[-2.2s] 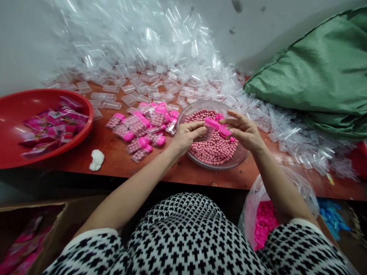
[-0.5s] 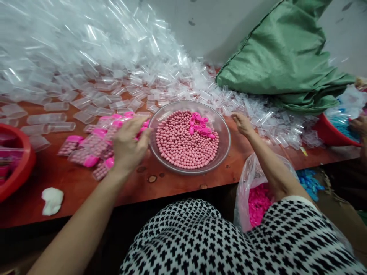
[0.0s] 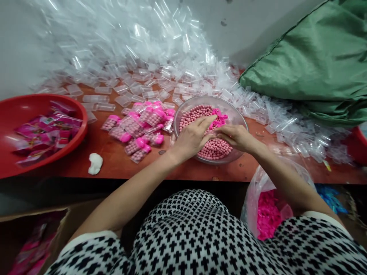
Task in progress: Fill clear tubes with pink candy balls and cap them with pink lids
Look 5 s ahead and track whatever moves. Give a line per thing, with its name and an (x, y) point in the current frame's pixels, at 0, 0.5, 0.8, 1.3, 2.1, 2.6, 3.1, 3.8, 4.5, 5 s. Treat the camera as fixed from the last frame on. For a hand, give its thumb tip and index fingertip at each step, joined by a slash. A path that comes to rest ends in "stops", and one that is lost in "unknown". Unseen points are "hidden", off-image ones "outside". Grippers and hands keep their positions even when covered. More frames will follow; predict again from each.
clear plastic tube: (211, 131) (201, 128) (212, 138) (212, 126) (210, 126) (208, 129) (209, 136) (211, 134) (204, 123) (149, 112)
pink plastic lid: hidden hidden (214, 113) (215, 111) (219, 118) (213, 125) (214, 134) (216, 129) (209, 119) (155, 107)
left hand: (213, 134)/(217, 121) (198, 128)/(200, 128) (208, 135)/(207, 139) (215, 128)/(212, 122) (215, 127)/(212, 122) (212, 130)/(215, 127) (210, 135)/(214, 136) (214, 132)/(215, 129) (207, 124)/(208, 119) (160, 108)/(157, 99)
right hand: (217, 135)/(214, 134) (219, 125)/(215, 125) (213, 115)/(215, 116) (213, 111)/(211, 110) (219, 121)/(213, 116) (213, 129)/(208, 123) (212, 138)/(211, 136) (230, 123)/(217, 123) (228, 103)/(214, 116) (247, 112)/(245, 110)

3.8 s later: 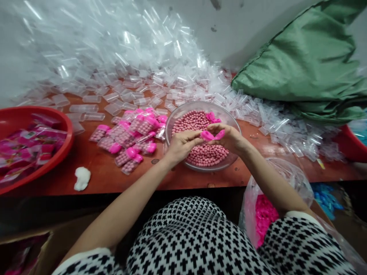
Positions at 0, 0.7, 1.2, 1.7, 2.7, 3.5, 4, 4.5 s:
clear plastic tube: (204, 141) (196, 131) (139, 122) hidden hidden hidden hidden hidden
pink plastic lid: (209, 136) (201, 126) (145, 116) hidden hidden hidden hidden hidden
clear plastic tube: hidden hidden (241, 114) (228, 127) (220, 135) (206, 129) (203, 131) (205, 132)
left hand: (207, 140)/(208, 136) (199, 132)/(200, 126) (150, 117)/(147, 108) (223, 131)/(229, 125) (224, 141)/(220, 136) (213, 130)/(209, 125) (207, 133)/(203, 129) (208, 134)/(206, 130)
right hand: (222, 130)/(210, 130) (220, 110)/(207, 122) (241, 115)/(239, 113) (230, 134)/(224, 130) (239, 131)/(235, 129) (227, 127)/(224, 127) (216, 134)/(214, 135) (209, 136)/(209, 130)

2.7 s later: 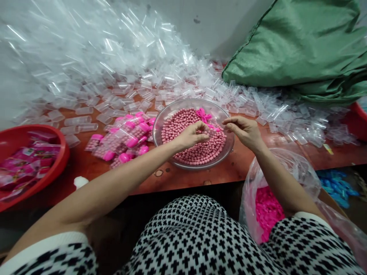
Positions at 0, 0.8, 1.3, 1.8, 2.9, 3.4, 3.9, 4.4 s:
clear plastic tube: (206, 131) (187, 128) (187, 130) (188, 131) (190, 133) (189, 135) (188, 140) (184, 131)
pink plastic lid: hidden hidden hidden hidden (203, 133) (193, 131) (193, 136) (191, 127)
left hand: (211, 137)/(207, 132) (192, 129)/(191, 122) (190, 132)/(188, 128) (189, 132)/(190, 128) (190, 134)/(194, 129) (191, 137)/(195, 130) (189, 139)/(195, 136) (183, 131)/(187, 125)
right hand: (226, 125)/(223, 124) (214, 122)/(212, 123) (207, 130)/(206, 132) (191, 135)/(193, 127) (206, 137)/(196, 132) (191, 136)/(192, 130) (192, 140)/(192, 140) (203, 134)/(202, 124)

